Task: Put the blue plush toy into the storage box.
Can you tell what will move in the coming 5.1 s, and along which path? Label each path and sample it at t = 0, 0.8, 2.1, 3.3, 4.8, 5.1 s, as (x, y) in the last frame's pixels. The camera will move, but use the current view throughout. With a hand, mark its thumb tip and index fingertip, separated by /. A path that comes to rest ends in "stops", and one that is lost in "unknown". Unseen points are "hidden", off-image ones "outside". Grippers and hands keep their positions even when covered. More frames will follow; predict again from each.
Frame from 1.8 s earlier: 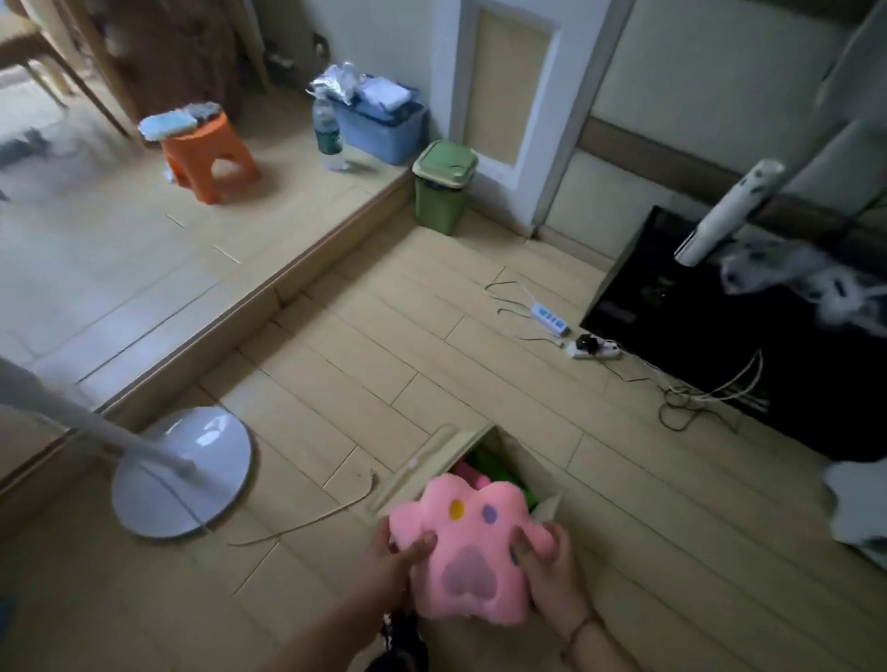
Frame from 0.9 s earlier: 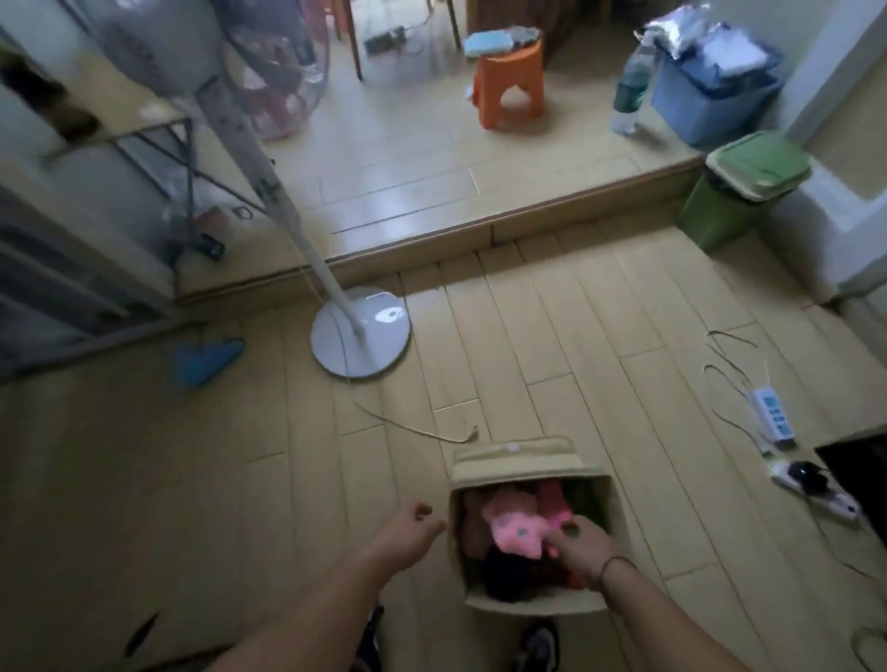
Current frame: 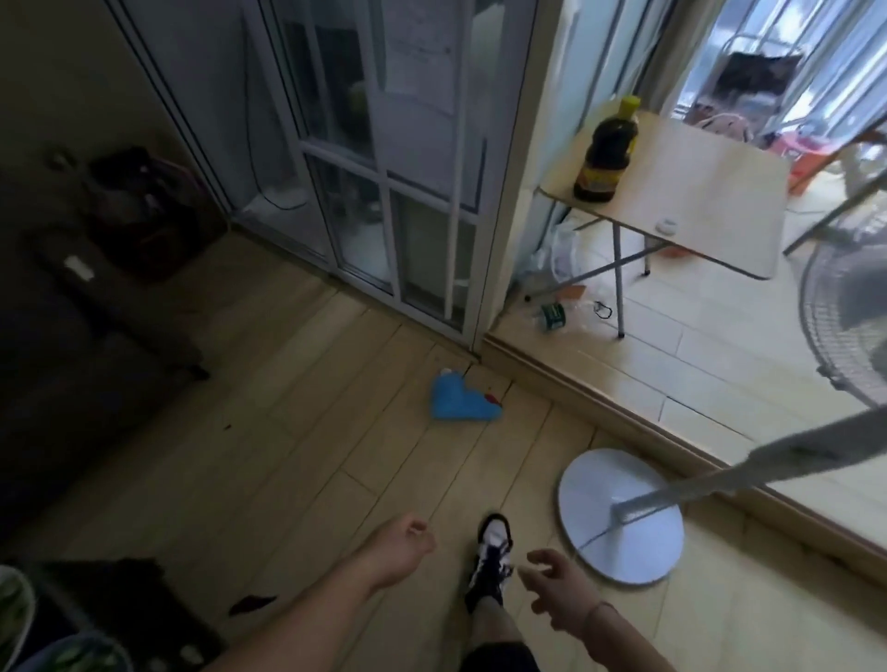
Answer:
blue plush toy: (459, 399) (459, 399) (509, 387) outside outside outside
left hand: (435, 538)/(427, 533) (433, 385)/(427, 392) (490, 357)/(496, 356) outside outside outside
right hand: (520, 576)/(526, 567) (467, 401)/(477, 376) (543, 370)/(543, 393) outside outside outside

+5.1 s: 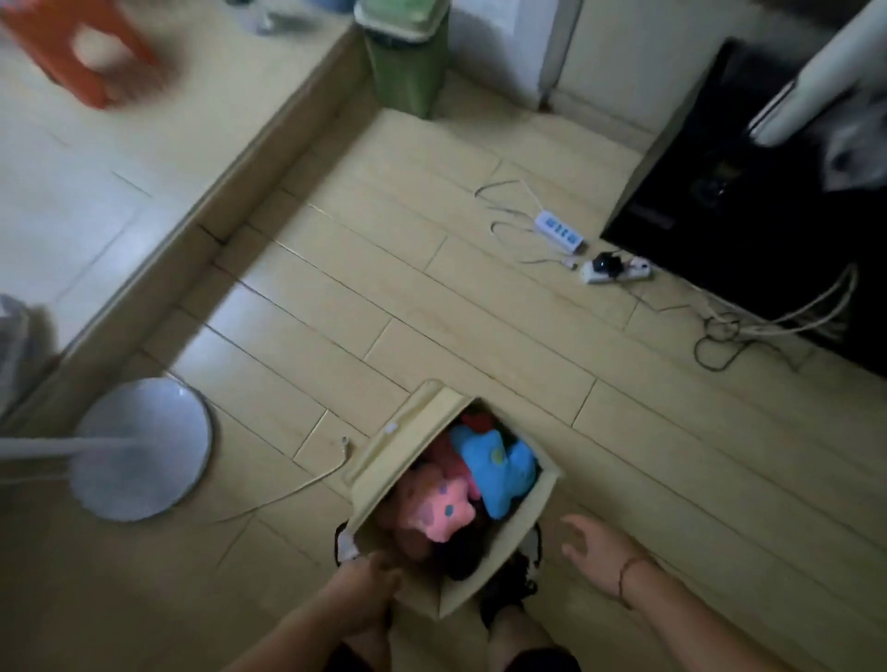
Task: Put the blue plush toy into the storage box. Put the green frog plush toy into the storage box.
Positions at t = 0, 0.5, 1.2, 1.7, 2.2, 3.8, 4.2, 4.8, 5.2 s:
left hand: (399, 571)/(398, 569) outside outside unknown
right hand: (561, 545)/(558, 519) outside/(221, 632) outside unknown

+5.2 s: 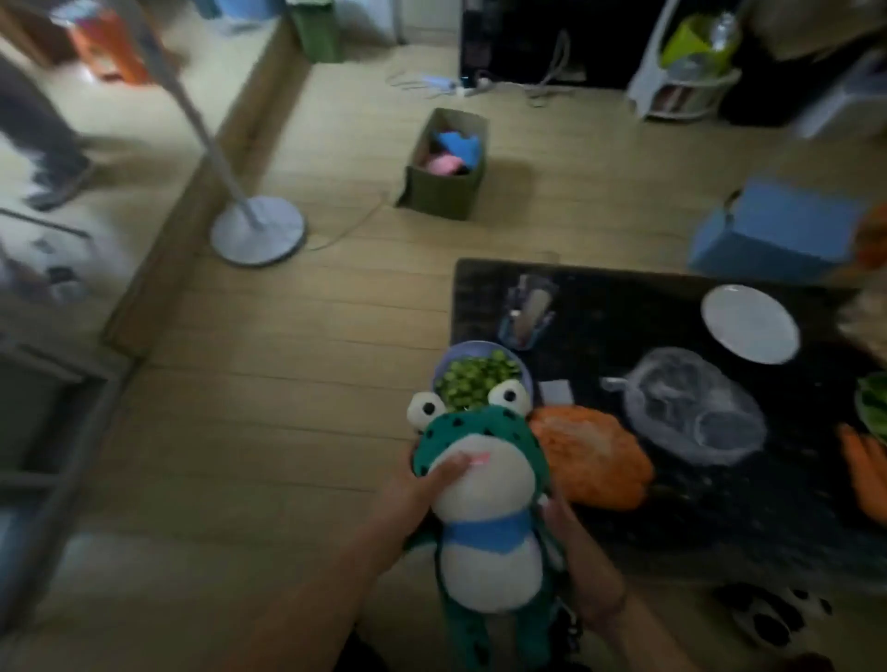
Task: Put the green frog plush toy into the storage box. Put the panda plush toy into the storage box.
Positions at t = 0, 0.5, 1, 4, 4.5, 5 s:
green frog plush toy: (488, 520) (295, 372) (313, 184) hidden hidden hidden
left hand: (475, 461)/(464, 445) (253, 360)/(258, 338) (298, 141)/(294, 164) (385, 152)/(370, 152) (390, 388)/(373, 366) outside
right hand: (514, 493)/(513, 475) (300, 357)/(304, 356) (304, 150)/(346, 174) (332, 198)/(328, 191) (276, 410)/(264, 413) outside

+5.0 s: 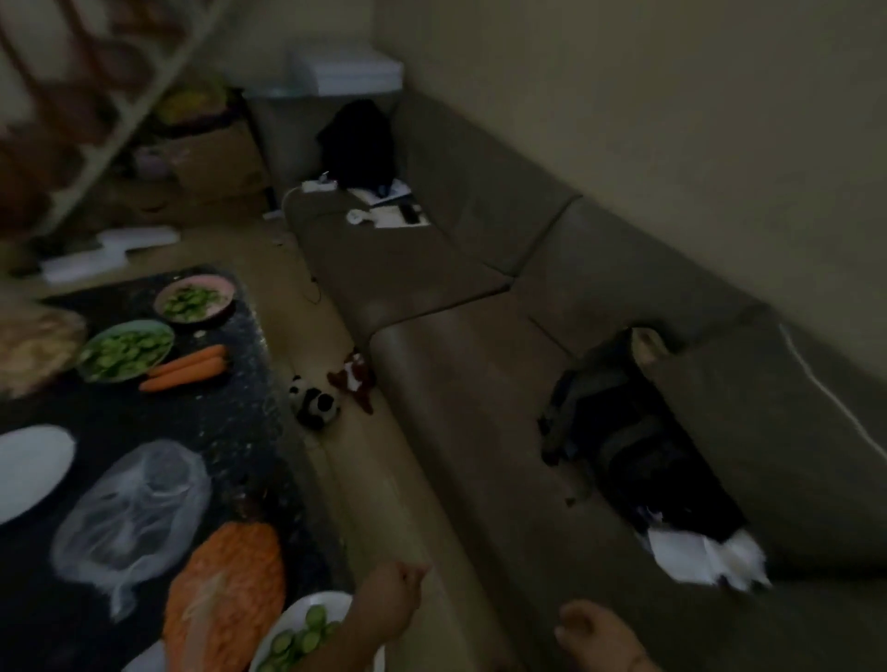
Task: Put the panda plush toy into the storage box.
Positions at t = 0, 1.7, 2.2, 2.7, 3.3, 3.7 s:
panda plush toy: (313, 403) (310, 405) (294, 395) (260, 373) outside outside
right hand: (554, 633)/(562, 621) (314, 406)/(321, 408) unknown

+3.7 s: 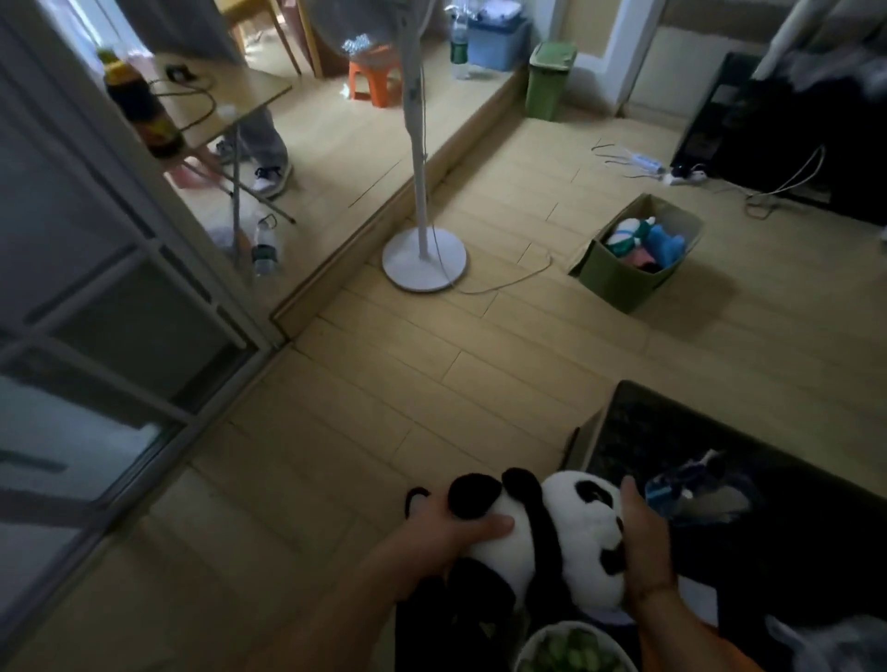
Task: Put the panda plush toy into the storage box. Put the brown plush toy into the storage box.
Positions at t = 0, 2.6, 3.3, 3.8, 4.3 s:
panda plush toy: (538, 545) (678, 232) hidden hidden hidden
left hand: (514, 524)/(500, 504) (642, 247)/(655, 233) (740, 200)/(745, 210) (723, 352)/(730, 375) outside
right hand: (619, 482)/(591, 501) (644, 247)/(654, 246) (699, 229)/(685, 253) (642, 395)/(638, 404) outside

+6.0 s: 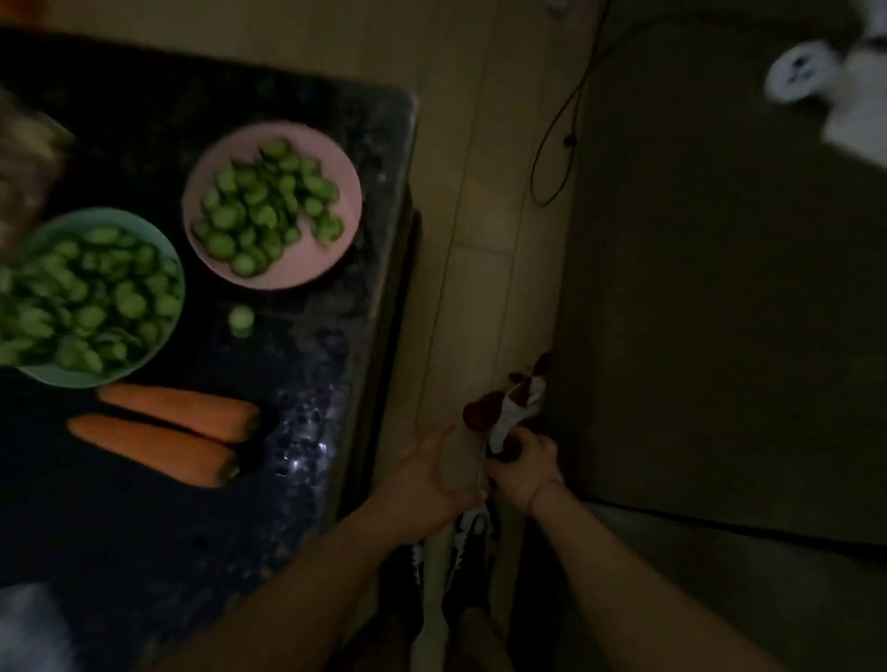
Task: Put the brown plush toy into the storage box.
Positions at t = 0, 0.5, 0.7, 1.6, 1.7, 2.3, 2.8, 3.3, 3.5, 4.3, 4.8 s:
brown kangaroo plush toy: (511, 413) (492, 434) (479, 443) outside outside hidden hidden hidden hidden outside outside
left hand: (491, 488)/(450, 416) (470, 491)/(440, 459) (432, 441)/(438, 448) unknown
right hand: (479, 455)/(503, 430) (498, 432)/(498, 432) (506, 434)/(498, 434) unknown

